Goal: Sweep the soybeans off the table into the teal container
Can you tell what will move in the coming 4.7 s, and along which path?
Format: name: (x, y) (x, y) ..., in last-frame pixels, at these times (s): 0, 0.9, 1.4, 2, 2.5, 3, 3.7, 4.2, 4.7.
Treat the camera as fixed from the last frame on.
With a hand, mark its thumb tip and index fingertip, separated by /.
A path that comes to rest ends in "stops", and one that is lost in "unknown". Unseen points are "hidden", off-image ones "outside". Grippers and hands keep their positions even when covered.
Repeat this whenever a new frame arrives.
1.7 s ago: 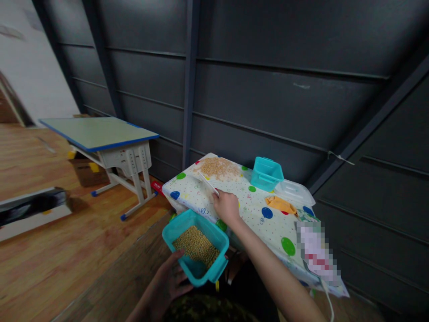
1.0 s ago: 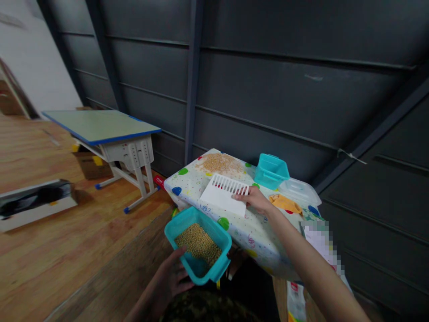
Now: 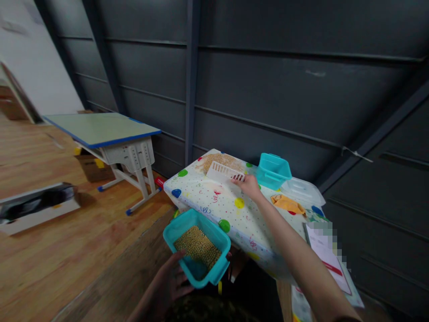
white slotted plastic scraper: (225, 175) (226, 179) (226, 184) (204, 176) (222, 195) (207, 177) (205, 177) (200, 196) (217, 175)
right hand: (230, 179)/(239, 185) (231, 186)/(232, 194) (230, 196)/(230, 200) (211, 185)/(212, 189) (230, 199)/(231, 198) (214, 180)/(216, 178) (217, 184)/(213, 185) (219, 204)/(208, 194) (225, 181)/(227, 190)

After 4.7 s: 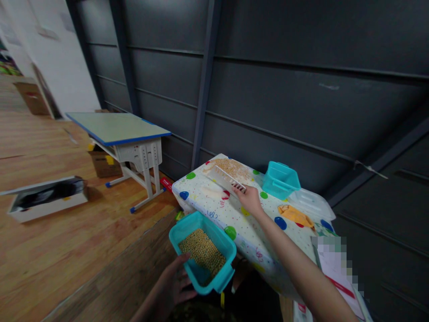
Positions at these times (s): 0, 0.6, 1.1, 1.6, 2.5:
white slotted plastic scraper: (225, 180) (214, 185) (215, 186) (218, 182) (232, 188)
right hand: (233, 187)/(234, 196) (225, 193)/(220, 195) (224, 193)/(219, 193) (225, 188)/(226, 196) (239, 197)/(238, 203)

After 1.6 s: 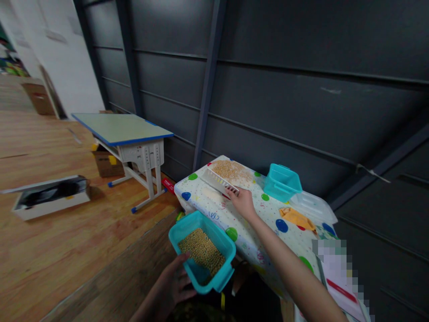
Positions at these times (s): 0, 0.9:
white slotted plastic scraper: (219, 183) (233, 189)
right hand: (226, 189)/(227, 197) (240, 199)/(239, 204)

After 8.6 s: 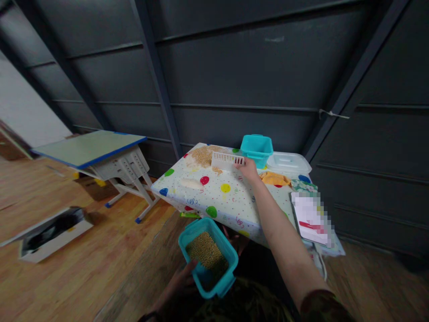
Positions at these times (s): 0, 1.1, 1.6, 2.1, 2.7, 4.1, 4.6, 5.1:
teal container with soybeans: hidden hidden hidden (196, 248) (200, 240) stops
white slotted plastic scraper: (227, 163) (236, 160) (238, 162) (236, 164) (233, 165) (221, 170) stops
right hand: (234, 164)/(235, 162) (247, 165)/(245, 164) (247, 167)/(246, 166) (246, 169)/(245, 171) (242, 170)/(242, 172) (232, 173)/(238, 179) (230, 174)/(235, 179) (232, 171)/(234, 173)

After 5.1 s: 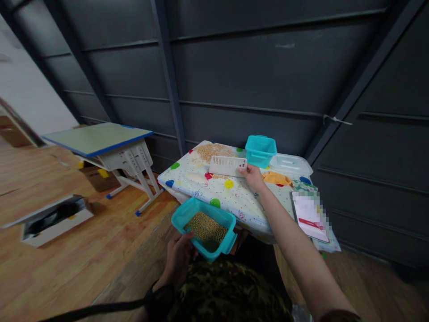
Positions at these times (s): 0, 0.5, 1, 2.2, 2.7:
white slotted plastic scraper: (227, 166) (228, 168) (240, 165) (245, 178) (243, 183)
left hand: (194, 231)/(191, 241) (194, 231)/(192, 238) (198, 230)/(194, 241) (200, 229)/(195, 240) (202, 230)/(197, 241)
right hand: (237, 168)/(238, 170) (237, 169)/(240, 172) (249, 168)/(250, 169) (255, 185)/(256, 190) (253, 191)/(251, 189)

